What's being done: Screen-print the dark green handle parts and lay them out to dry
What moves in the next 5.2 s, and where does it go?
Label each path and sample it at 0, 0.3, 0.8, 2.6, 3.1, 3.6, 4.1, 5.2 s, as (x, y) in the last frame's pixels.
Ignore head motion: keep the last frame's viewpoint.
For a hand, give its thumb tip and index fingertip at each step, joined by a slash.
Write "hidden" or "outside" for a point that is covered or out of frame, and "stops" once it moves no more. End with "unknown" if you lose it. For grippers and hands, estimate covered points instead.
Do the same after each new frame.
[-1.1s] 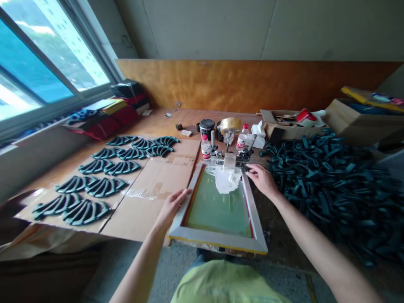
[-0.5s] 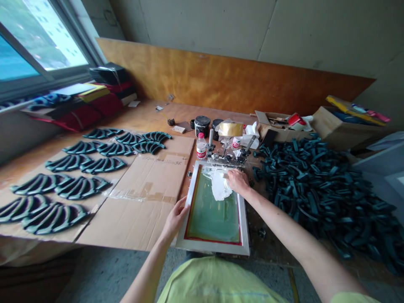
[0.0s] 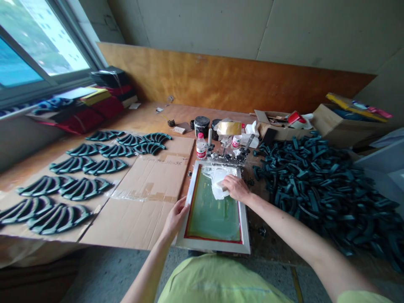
aluminium screen-printing frame: (215, 206) (216, 206) (227, 166) (223, 195) (215, 205) (215, 205) (219, 205) (229, 151)
small squeegee: (223, 184) (224, 177) (227, 155) (227, 155) (223, 177) (223, 189) (225, 159) (225, 159)
left hand: (189, 204)/(188, 199) (189, 204)/(187, 197) (174, 155)/(186, 159) (174, 180)/(183, 180) (188, 205)/(186, 198) (188, 205)/(186, 198) (181, 192)/(185, 192) unknown
right hand: (228, 188)/(225, 190) (225, 183)/(219, 177) (241, 178)/(241, 175) unknown

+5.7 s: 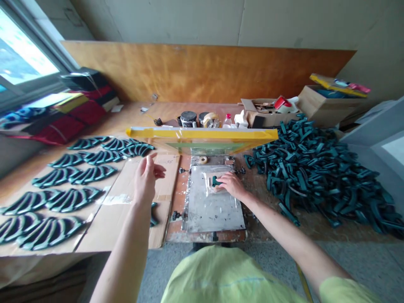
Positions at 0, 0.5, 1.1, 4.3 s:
aluminium screen-printing frame: (205, 141) (206, 189) (207, 196) (208, 185)
small squeegee: (213, 151) (213, 151) (216, 178) (214, 149)
dark green handle part: (218, 182) hidden hidden (133, 222)
left hand: (151, 157)/(157, 158) (161, 182)/(172, 185) (180, 202)/(179, 195) (160, 177)/(173, 179)
right hand: (219, 187)/(217, 182) (236, 168)/(232, 166) (223, 178)/(218, 181) unknown

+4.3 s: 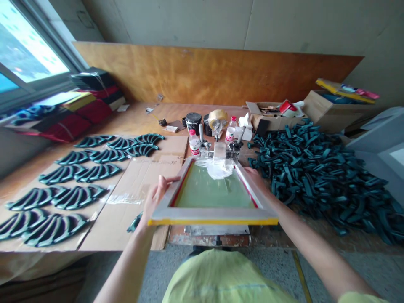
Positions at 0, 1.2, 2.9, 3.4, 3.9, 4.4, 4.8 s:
aluminium screen-printing frame: (214, 189) (212, 199) (217, 143) (217, 143) (217, 143) (214, 190) (212, 199)
small squeegee: (220, 151) (217, 171) hidden hidden hidden (218, 151) (220, 164)
dark green handle part: hidden hidden (279, 187) (219, 184) (218, 186) hidden hidden
left hand: (167, 179)/(178, 180) (184, 202)/(182, 196) unknown

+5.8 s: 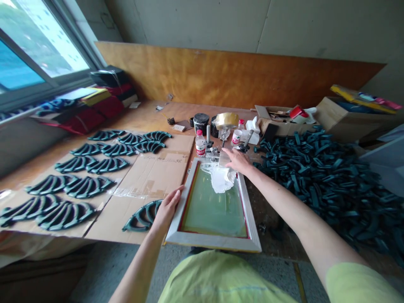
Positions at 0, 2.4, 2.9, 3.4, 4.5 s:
aluminium screen-printing frame: (215, 204) (227, 152) (227, 152) (227, 152) (218, 195)
dark green handle part: (155, 208) (157, 206) (160, 162) (153, 157) (152, 159)
dark green handle part: (149, 212) (149, 209) (154, 161) (147, 156) (147, 159)
dark green handle part: (143, 216) (140, 212) (148, 160) (141, 156) (142, 158)
dark green handle part: (133, 226) (131, 220) (140, 160) (134, 157) (137, 159)
dark green handle part: hidden (124, 232) (136, 162) (129, 160) (131, 161)
left hand: (181, 191)/(184, 188) (160, 212)/(149, 216) (156, 170)/(151, 166) (155, 165)/(147, 160) (174, 175)/(184, 179)
right hand: (227, 163)/(224, 150) (257, 207)/(256, 202) unknown

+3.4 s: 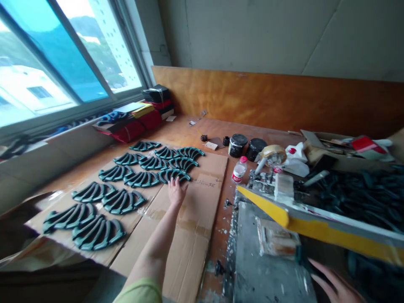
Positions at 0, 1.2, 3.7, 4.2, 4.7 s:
aluminium screen-printing frame: (322, 223) (314, 290) outside outside outside
dark green handle part: (185, 176) (190, 185) stops
dark green handle part: (179, 174) (185, 184) stops
dark green handle part: (174, 173) (180, 183) stops
dark green handle part: (168, 174) (176, 184) stops
dark green handle part: (162, 177) (171, 186) stops
dark green handle part: hidden hidden (354, 260) (270, 234) hidden
left hand: (186, 185)/(178, 179) (234, 229)/(237, 228) unknown

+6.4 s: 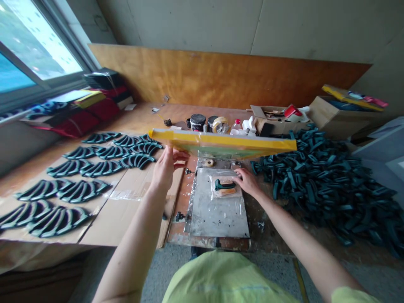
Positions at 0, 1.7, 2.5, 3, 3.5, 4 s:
aluminium screen-printing frame: (221, 146) (217, 184) (213, 199) stops
small squeegee: hidden (221, 151) (224, 166) (218, 169) (226, 183) (224, 178)
left hand: (170, 145)/(181, 152) (169, 171)/(179, 175) (186, 201)/(186, 196) stops
right hand: (233, 181)/(231, 174) (242, 171)/(239, 170) (223, 169)/(224, 167) (219, 172)/(219, 170) (232, 184)/(227, 187) (226, 182)/(221, 181)

